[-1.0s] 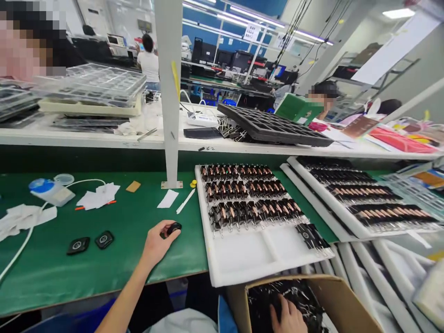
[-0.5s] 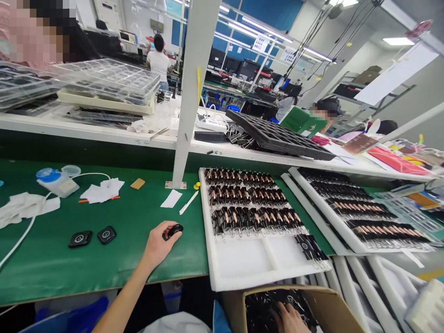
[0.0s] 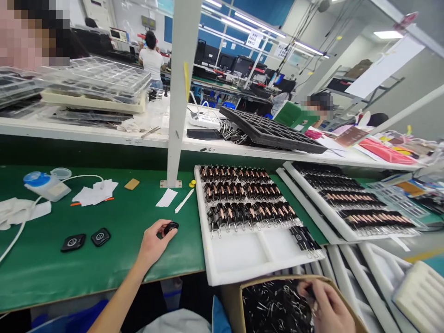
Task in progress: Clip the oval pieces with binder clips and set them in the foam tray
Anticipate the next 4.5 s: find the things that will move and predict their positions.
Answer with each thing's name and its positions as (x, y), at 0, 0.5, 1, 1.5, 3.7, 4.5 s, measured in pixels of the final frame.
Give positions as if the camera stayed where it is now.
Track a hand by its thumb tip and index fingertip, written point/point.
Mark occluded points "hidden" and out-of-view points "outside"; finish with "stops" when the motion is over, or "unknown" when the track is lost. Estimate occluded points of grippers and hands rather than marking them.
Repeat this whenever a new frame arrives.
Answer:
black binder clip: (310, 292) (191, 248) (195, 230) (186, 236) (159, 232) (156, 234)
left hand: (174, 229)/(172, 226) (172, 227)/(169, 223) (169, 221)/(168, 218) (168, 223)/(165, 220) (171, 228)/(168, 218) (170, 232)/(170, 223)
right hand: (302, 278)/(296, 280) (191, 259)/(193, 237) (201, 232)/(200, 238) (195, 230)/(188, 237) unknown

